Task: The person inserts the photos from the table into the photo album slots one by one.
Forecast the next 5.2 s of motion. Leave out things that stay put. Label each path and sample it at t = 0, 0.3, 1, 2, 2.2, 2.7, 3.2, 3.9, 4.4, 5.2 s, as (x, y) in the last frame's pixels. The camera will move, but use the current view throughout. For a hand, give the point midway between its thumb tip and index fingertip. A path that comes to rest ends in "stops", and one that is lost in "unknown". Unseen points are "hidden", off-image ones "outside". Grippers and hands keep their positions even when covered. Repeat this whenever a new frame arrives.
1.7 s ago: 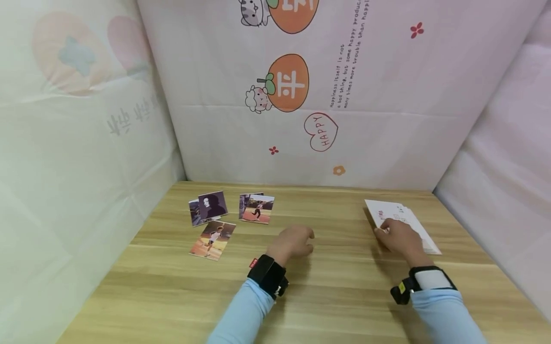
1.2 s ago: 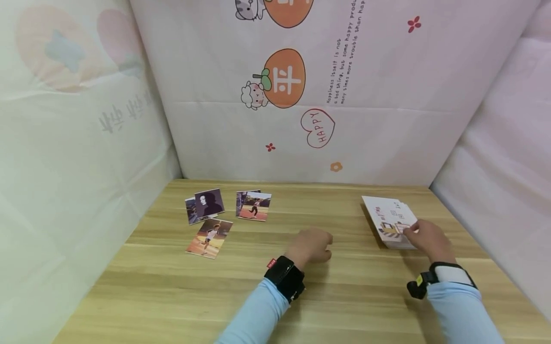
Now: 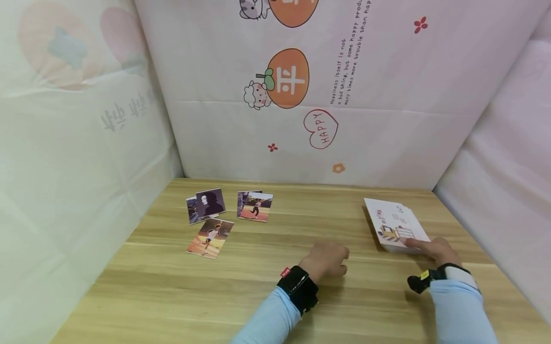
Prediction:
white illustrated photo album: (397, 225) (396, 225) (396, 225) (397, 225) (395, 226) (395, 226) (394, 225) (390, 224) (388, 222) (345, 222)
left hand: (347, 268) (345, 267) (345, 267) (345, 267) (344, 266) (343, 266) (343, 267) (343, 266) (337, 251) (294, 251)
right hand: (426, 243) (426, 242) (427, 243) (429, 243) (425, 246) (420, 242) (423, 239) (419, 241) (409, 238) (367, 240)

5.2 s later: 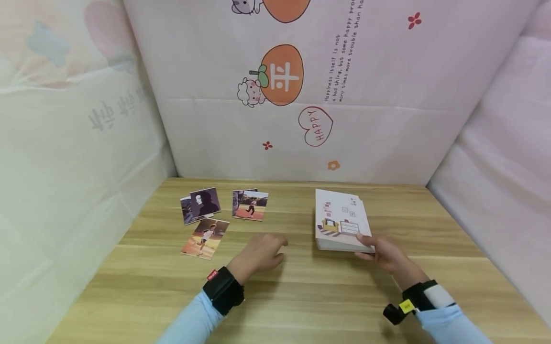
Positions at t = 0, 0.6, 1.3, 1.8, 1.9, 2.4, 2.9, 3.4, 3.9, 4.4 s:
white illustrated photo album: (341, 220) (318, 239) (306, 253) (305, 255) (306, 256) stops
left hand: (290, 250) (277, 263) (270, 270) (272, 271) (272, 272) (273, 272) (273, 273) (286, 276) (298, 288) (296, 287)
right hand: (363, 237) (337, 256) (328, 269) (335, 272) (335, 270) (336, 272) (335, 279) (340, 273) (339, 282) (339, 284)

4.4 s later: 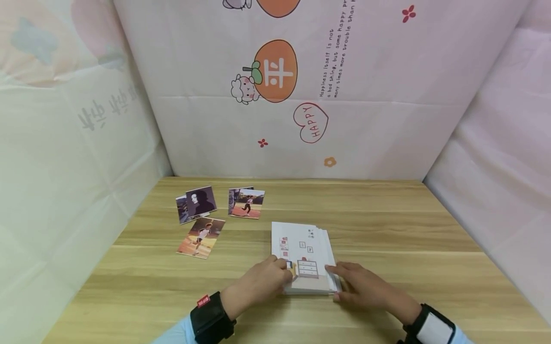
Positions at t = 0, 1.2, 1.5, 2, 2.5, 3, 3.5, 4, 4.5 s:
white illustrated photo album: (303, 258) (305, 256) (305, 255) (304, 254) (301, 250) (300, 256) (294, 257) (286, 257) (280, 258)
left hand: (292, 285) (314, 276) (325, 279) (338, 277) (327, 268) (298, 259) (264, 246) (237, 249) (227, 260)

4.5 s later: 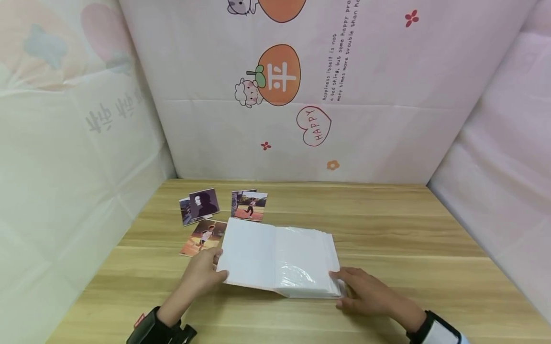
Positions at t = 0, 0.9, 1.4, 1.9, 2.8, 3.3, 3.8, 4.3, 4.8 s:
left hand: (229, 262) (232, 285) (232, 286) (217, 254) (203, 250) (204, 251) (203, 251) (200, 252) (186, 244)

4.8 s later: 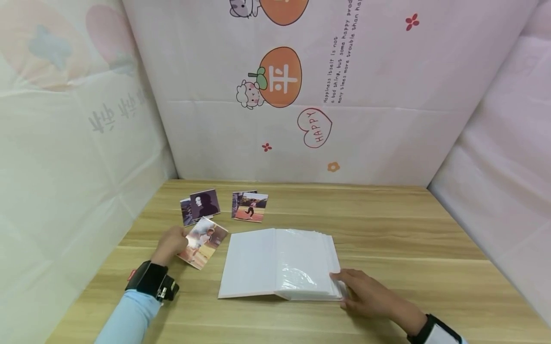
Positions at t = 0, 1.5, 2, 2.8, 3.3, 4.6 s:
photo of child in white running on an orange track: (203, 243) (253, 230) (277, 237) (287, 241) (306, 257) (333, 247)
left hand: (186, 244) (243, 233) (267, 241) (276, 243) (293, 257) (303, 284)
right hand: (342, 288) (341, 290) (341, 290) (338, 250) (328, 240) (357, 236)

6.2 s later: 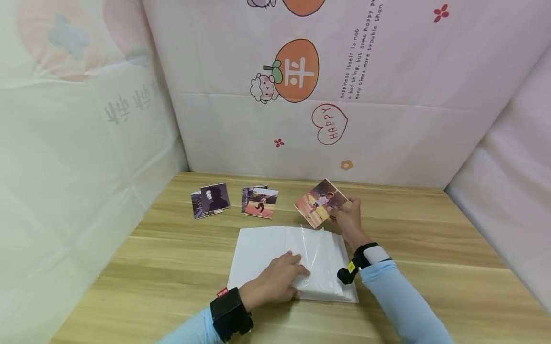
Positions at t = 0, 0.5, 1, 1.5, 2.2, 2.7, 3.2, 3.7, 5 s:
photo of child in white running on an orange track: (322, 204) (314, 209) (312, 213) (309, 215) (308, 222) (308, 229) (308, 233) (307, 236) (302, 254)
right hand: (343, 203) (335, 201) (330, 202) (329, 203) (325, 208) (325, 216) (325, 218) (324, 220) (316, 236)

